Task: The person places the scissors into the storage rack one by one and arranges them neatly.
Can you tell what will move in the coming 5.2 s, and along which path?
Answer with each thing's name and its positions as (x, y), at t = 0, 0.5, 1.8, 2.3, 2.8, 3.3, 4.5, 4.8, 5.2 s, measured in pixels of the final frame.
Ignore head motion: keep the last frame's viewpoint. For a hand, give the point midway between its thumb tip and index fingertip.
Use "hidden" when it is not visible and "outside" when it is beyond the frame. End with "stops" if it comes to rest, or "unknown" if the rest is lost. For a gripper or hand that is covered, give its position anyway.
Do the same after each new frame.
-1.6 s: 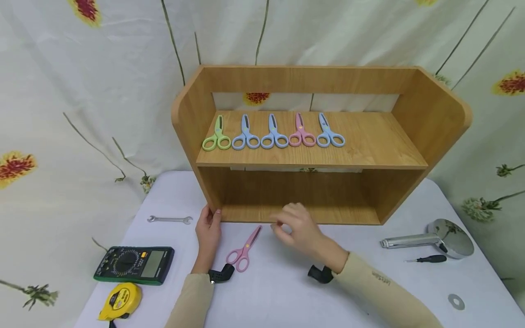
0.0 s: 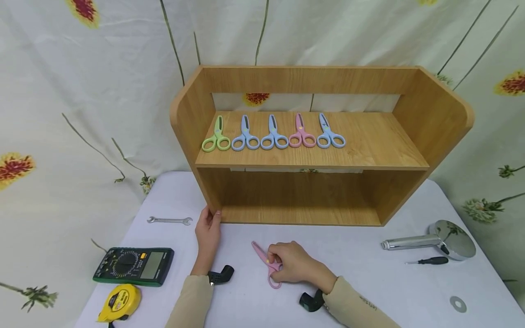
pink scissors: (268, 261) (271, 257) (286, 218) (334, 140) (359, 125) (352, 131) stops
right hand: (263, 269) (265, 267) (280, 231) (322, 155) (342, 128) (338, 128) (339, 131) stops

